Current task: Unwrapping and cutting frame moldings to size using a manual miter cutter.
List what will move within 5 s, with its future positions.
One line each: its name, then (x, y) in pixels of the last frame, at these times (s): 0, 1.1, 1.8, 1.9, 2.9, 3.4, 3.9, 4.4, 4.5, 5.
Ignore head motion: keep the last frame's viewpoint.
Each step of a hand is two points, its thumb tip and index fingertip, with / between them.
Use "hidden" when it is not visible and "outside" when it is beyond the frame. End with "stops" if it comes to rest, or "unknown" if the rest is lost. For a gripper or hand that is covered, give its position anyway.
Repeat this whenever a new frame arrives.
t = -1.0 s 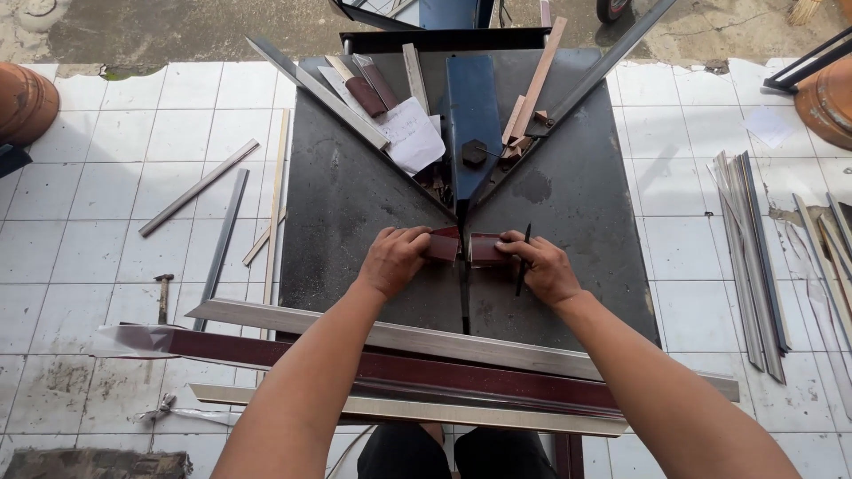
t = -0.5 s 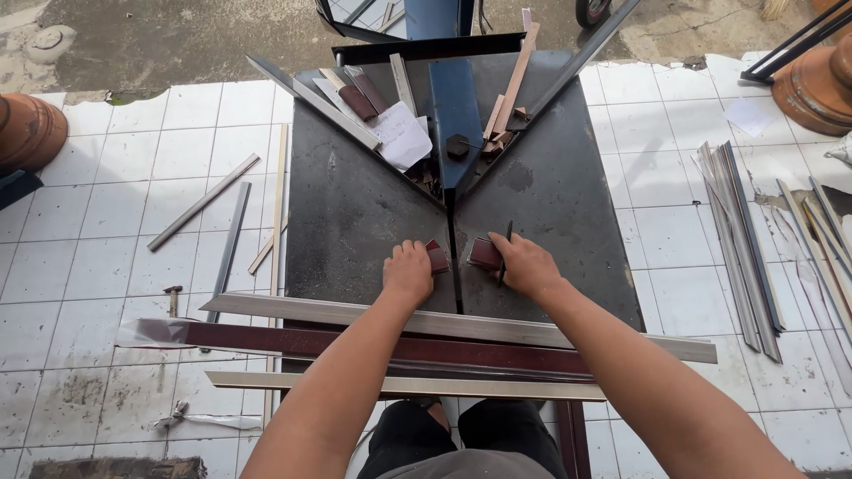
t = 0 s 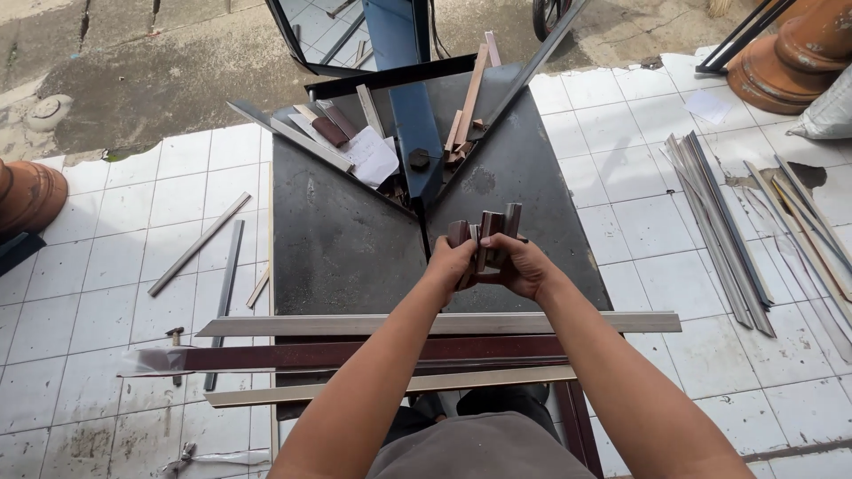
short maroon molding offcuts (bunch): (486, 242) (570, 147) (538, 172) hidden hidden hidden hidden hidden hidden hidden
black pen: hidden (585, 150) hidden hidden (531, 270) (508, 281) stops
long maroon molding with gray back: (442, 323) (442, 323) (442, 323) (442, 323) (442, 323) (437, 321) (431, 296) (436, 174) (473, 136) (504, 150)
left hand: (480, 246)/(464, 246) (579, 165)/(574, 151) (575, 167)/(570, 152) (575, 166)/(569, 152) (421, 325)/(418, 324) (424, 336)/(425, 332) (395, 303)/(391, 314) (458, 304)/(441, 276) (446, 305)/(420, 279) (407, 287)/(396, 272)
right hand: (480, 247)/(479, 234) (563, 152)/(576, 141) (539, 177)/(538, 171) (559, 154)/(551, 158) (533, 284)/(535, 255) (466, 334)/(458, 305) (423, 304)/(416, 291) (407, 131)/(418, 129) (456, 110)/(471, 115) (466, 194)/(490, 186)

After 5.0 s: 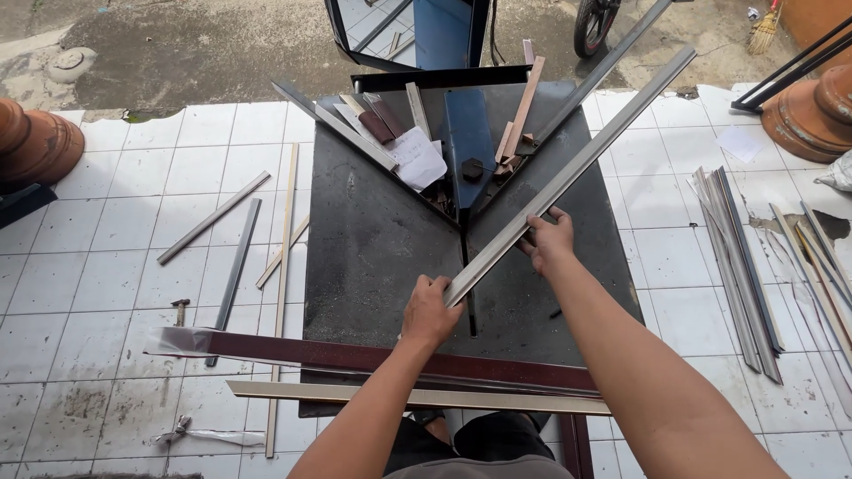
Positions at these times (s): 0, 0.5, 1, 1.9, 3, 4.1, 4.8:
long maroon molding with gray back: (572, 173) (559, 156) (548, 144) (548, 143) (538, 121) (554, 137) (559, 138)
left hand: (460, 303)/(447, 285) (460, 272)/(453, 263) (461, 263)/(452, 257) (457, 270)/(450, 257) (440, 247)/(438, 239) (393, 258)/(387, 235) (395, 257)/(389, 235)
right hand: (531, 214)/(553, 208) (523, 197)/(543, 191) (515, 187)/(535, 179) (505, 209)/(516, 189) (496, 182)/(507, 163) (495, 223)/(508, 203) (501, 235)/(493, 221)

